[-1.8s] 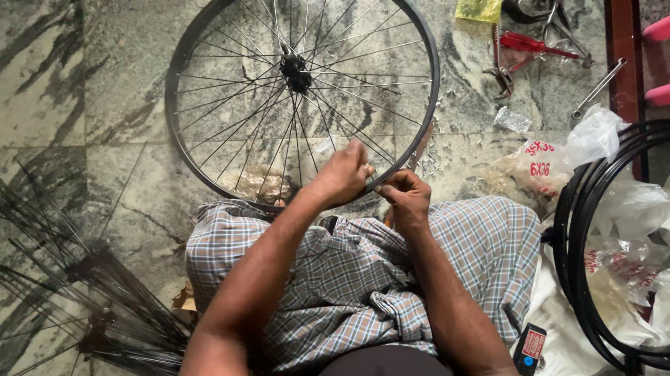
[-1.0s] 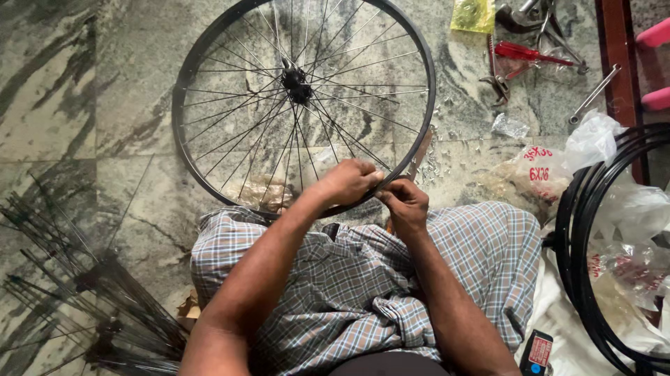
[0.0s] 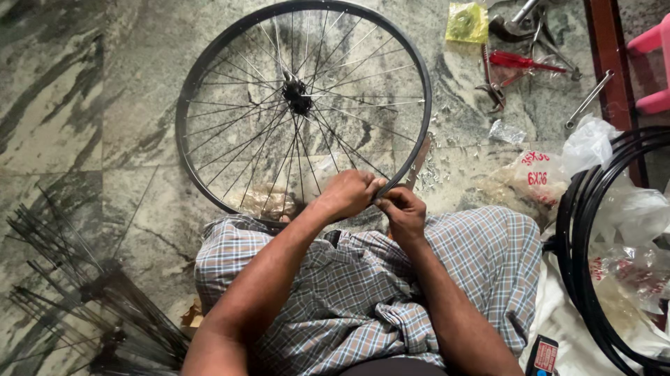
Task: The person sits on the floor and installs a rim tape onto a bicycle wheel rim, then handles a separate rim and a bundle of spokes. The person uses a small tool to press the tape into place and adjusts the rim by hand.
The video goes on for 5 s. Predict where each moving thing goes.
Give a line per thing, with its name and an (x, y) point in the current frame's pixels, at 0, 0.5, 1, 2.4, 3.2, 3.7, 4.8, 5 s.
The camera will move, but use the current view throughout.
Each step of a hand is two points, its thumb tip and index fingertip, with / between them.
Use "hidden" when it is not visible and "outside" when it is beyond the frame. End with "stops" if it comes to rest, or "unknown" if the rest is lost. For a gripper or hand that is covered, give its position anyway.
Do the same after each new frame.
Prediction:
black spoked bicycle wheel: (301, 108) (301, 106) (297, 112) (310, 119) (304, 118) (300, 115) stops
left hand: (380, 182)/(367, 194) (377, 188)/(371, 195) (375, 189)/(366, 201) (365, 201)/(352, 199) (363, 202)/(364, 198) (378, 183)/(375, 194) stops
right hand: (379, 201)/(381, 198) (378, 202)/(380, 198) (383, 209)/(384, 206) (406, 189)/(405, 192) (391, 196)/(390, 197) (394, 200)/(392, 193) (383, 200)/(391, 194) (385, 197)/(390, 191)

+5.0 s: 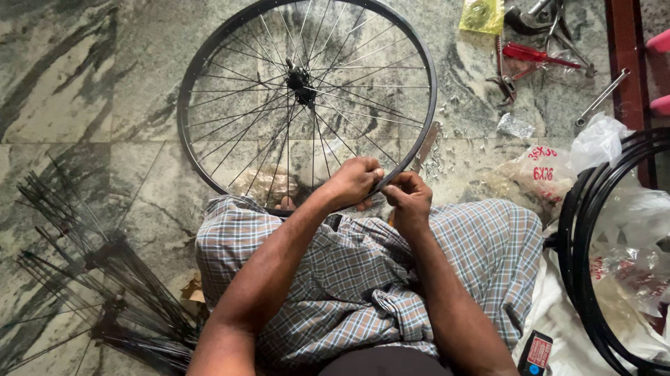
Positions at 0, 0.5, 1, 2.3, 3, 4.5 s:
left hand: (383, 170)/(381, 181) (378, 175)/(371, 181) (382, 174)/(378, 180) (384, 173)/(375, 182) (370, 164)/(373, 173) (322, 129)/(334, 137)
right hand: (387, 186)/(392, 181) (382, 189)/(390, 187) (385, 188)/(388, 185) (385, 190)/(390, 187) (423, 181)/(418, 174) (418, 171)/(413, 163)

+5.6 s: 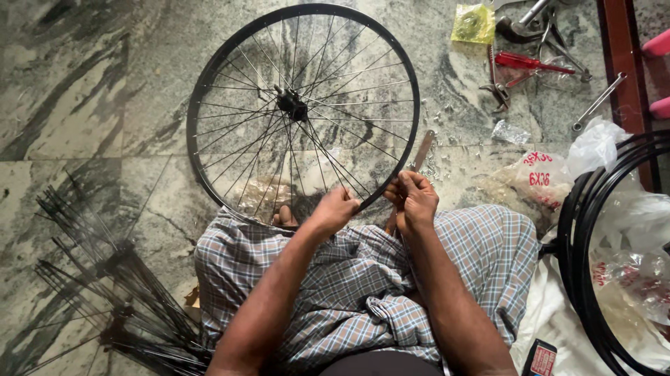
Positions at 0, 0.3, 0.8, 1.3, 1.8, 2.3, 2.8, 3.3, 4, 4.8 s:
left hand: (358, 199)/(352, 206) (359, 181)/(353, 183) (374, 170)/(373, 182) (374, 171)/(369, 179) (374, 184)/(367, 190) (384, 178)/(376, 187) (380, 178)/(377, 183) (380, 178)/(374, 187) (377, 179)/(375, 189) (375, 184)/(364, 189)
right hand: (405, 174)/(404, 175) (393, 191)/(392, 186) (381, 199)/(382, 196) (379, 195)/(385, 194) (375, 200)/(382, 198) (388, 198)/(388, 194) (386, 194)/(389, 191) (380, 196)/(382, 192) (381, 193)/(382, 191) (377, 197)/(381, 200)

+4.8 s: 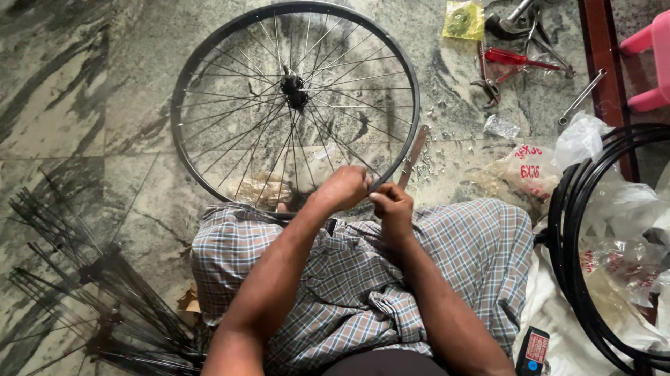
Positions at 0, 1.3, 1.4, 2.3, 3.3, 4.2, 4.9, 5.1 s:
left hand: (371, 180)/(360, 186) (379, 168)/(373, 173) (379, 168)/(374, 173) (375, 172)/(372, 180) (379, 169)/(376, 177) (376, 174)/(369, 185) (376, 173)/(370, 180) (377, 172)/(371, 177)
right hand: (373, 194)/(377, 197) (394, 182)/(393, 176) (390, 184)/(390, 178) (380, 186)/(383, 182) (383, 183)/(385, 183) (378, 189)/(380, 186) stops

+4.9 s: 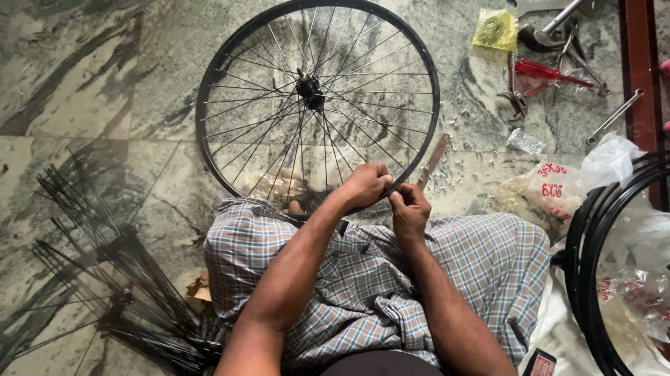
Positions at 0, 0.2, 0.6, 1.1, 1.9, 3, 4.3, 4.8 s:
black spoked bicycle wheel: (315, 101) (316, 101) (316, 102) (315, 102) (311, 98) (301, 88) (310, 93) (307, 97)

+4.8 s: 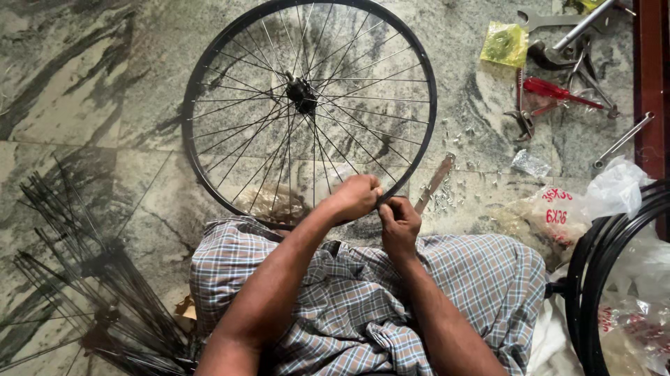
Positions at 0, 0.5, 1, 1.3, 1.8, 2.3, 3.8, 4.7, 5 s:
black spoked bicycle wheel: (307, 107) (307, 107) (306, 104) (308, 103) (308, 106) (309, 107) (272, 108) (101, 15) (101, 15)
left hand: (382, 190)/(376, 200) (381, 181)/(372, 189) (388, 186)/(382, 192) (389, 185)/(383, 192) (380, 180)/(372, 189) (382, 182)/(375, 193) (348, 175)/(346, 177) (334, 122)/(326, 118) (592, 222)/(601, 200)
right hand: (383, 205)/(384, 204) (385, 201)/(387, 199) (384, 201)/(388, 198) (385, 201)/(389, 196) (383, 201)/(387, 198) (383, 200)/(385, 198) (452, 177)/(456, 177) (458, 174)/(461, 169) (598, 239)/(617, 228)

